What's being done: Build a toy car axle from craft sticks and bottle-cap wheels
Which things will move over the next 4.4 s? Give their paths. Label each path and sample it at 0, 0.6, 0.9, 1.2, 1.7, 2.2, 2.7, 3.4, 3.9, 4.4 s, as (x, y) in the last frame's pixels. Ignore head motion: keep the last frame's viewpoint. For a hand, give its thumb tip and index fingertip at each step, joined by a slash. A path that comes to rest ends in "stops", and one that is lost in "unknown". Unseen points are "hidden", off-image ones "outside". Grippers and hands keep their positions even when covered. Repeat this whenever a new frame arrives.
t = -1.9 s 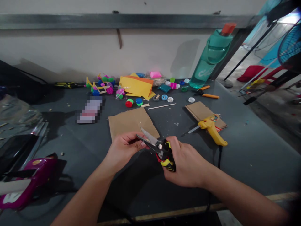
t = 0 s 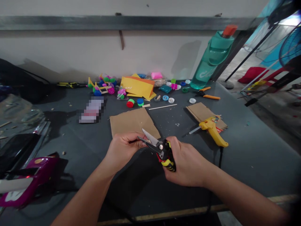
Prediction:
black and yellow snips: (164, 151) (166, 148) (164, 149) (163, 149) (164, 149) (164, 149) (171, 140) (170, 133) stops
bundle of short craft sticks: (145, 141) (148, 138) (145, 136) (145, 137) (147, 139) (144, 136) (146, 133) (148, 133) (151, 138) (157, 139)
left hand: (148, 143)/(149, 142) (149, 138)/(148, 138) (147, 137)/(146, 136) (148, 139)/(148, 138) (149, 139)/(147, 140) (147, 138)/(146, 136) (146, 134)/(146, 130) (146, 134)/(146, 129) (146, 138)/(146, 136) (150, 142)/(154, 137)
right hand: (168, 164)/(166, 149) (169, 162)/(168, 148) (167, 163)/(166, 145) (166, 164)/(164, 146) (167, 163)/(167, 149) (166, 164)/(165, 145) (167, 149)/(170, 137) (166, 136)/(176, 123) (157, 139)/(151, 134) (162, 139)/(157, 135)

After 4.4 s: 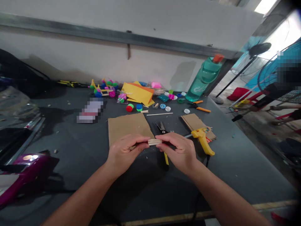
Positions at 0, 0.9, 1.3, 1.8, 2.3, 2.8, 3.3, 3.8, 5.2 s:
bundle of short craft sticks: (154, 143) (154, 137) (147, 135) (140, 129) (140, 130) (136, 128) stops
yellow hot glue gun: (202, 137) (202, 137) (202, 137) (201, 134) (232, 129) (166, 141) (167, 141) (167, 142) (172, 140)
left hand: (147, 145)/(151, 140) (151, 142)/(155, 137) (147, 136)/(152, 139) (140, 132)/(143, 133) (139, 133)/(141, 138) (134, 132)/(135, 136) (136, 133)/(137, 138) (135, 133)/(137, 138) (135, 132)/(137, 136)
right hand: (158, 142)/(154, 138) (156, 141)/(154, 145) (149, 148)/(148, 153) (195, 139)/(207, 136) (212, 135)/(211, 133) (158, 143)/(156, 151) (156, 146)/(157, 153) (155, 145)/(158, 154) (162, 144)/(160, 153)

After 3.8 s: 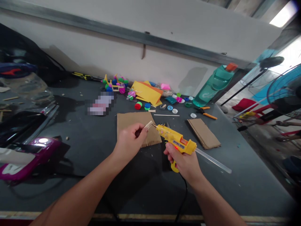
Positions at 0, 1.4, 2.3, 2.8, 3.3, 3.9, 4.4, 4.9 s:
yellow hot glue gun: (177, 141) (183, 139) (188, 134) (211, 134) (185, 138) (181, 140) stops
right hand: (166, 143)/(167, 151) (173, 142)/(170, 151) (178, 136)/(173, 144) (204, 136)/(196, 140) (175, 141)/(170, 148) (169, 143)/(166, 151) (167, 144)/(167, 149) (167, 144)/(167, 150)

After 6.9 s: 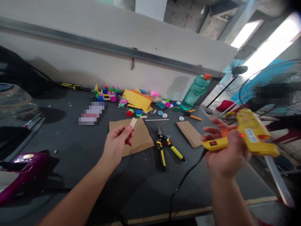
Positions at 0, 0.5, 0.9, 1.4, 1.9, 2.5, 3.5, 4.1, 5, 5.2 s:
bundle of short craft sticks: (133, 124) (138, 127) (147, 133) (150, 139) (150, 141) (153, 145) (154, 141) (153, 141) (152, 139) (151, 139)
yellow hot glue gun: (247, 135) (194, 138) (196, 140) stops
left hand: (134, 127)/(134, 131) (137, 131)/(138, 136) (146, 137)/(144, 143) (149, 141)/(147, 148) (147, 142)/(144, 149) (150, 145)/(146, 153) (146, 140)/(146, 146) (147, 143)/(151, 141) (147, 140)/(149, 134) (153, 141)/(155, 143)
right hand: (231, 130)/(228, 128) (192, 142)/(195, 141) (157, 137)/(154, 128) (182, 124)/(184, 133) (156, 146)/(154, 134) (158, 145)/(155, 142) (160, 141)/(159, 138) (159, 142)/(157, 139) (155, 145)/(158, 144) (154, 145)/(157, 146)

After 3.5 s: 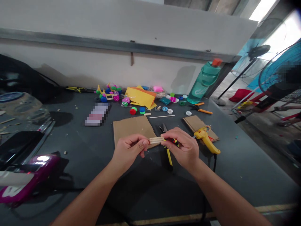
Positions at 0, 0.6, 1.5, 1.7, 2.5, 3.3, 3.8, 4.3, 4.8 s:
bundle of short craft sticks: (156, 140) (156, 141) (155, 139) (154, 138) (154, 142) (152, 138) (147, 134) stops
yellow hot glue gun: (205, 138) (205, 138) (205, 138) (205, 138) (205, 138) (218, 127) (175, 143) stops
left hand: (148, 140)/(148, 146) (149, 143)/(153, 141) (149, 139)/(151, 133) (155, 141)/(158, 142) (153, 145)/(155, 138) (148, 142)/(151, 138) (144, 139)/(146, 134) stops
right hand: (164, 140)/(162, 138) (162, 141)/(160, 139) (158, 144)/(161, 144) (157, 144)/(160, 146) (158, 140)/(160, 141) (209, 134)/(210, 133) (172, 149)/(170, 156) (170, 152)/(171, 160) (170, 151)/(175, 163)

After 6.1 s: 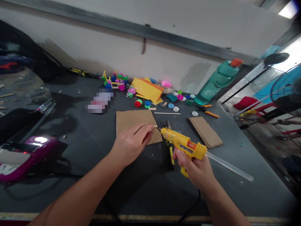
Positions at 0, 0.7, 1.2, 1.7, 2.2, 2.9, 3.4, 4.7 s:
yellow hot glue gun: (184, 144) (184, 140) (188, 138) (184, 141) (183, 141) (183, 141) (181, 142) (184, 140)
left hand: (150, 133)/(154, 128) (148, 132)/(151, 126) (152, 126)/(154, 132) (152, 125)/(154, 131) (152, 126)/(154, 131) (152, 126)/(154, 131) stops
right hand: (176, 151)/(177, 161) (176, 146)/(174, 153) (182, 143)/(176, 149) (176, 146)/(171, 152) (175, 146)/(172, 155) (176, 146)/(172, 154) (173, 147)/(170, 155) (176, 146)/(172, 153)

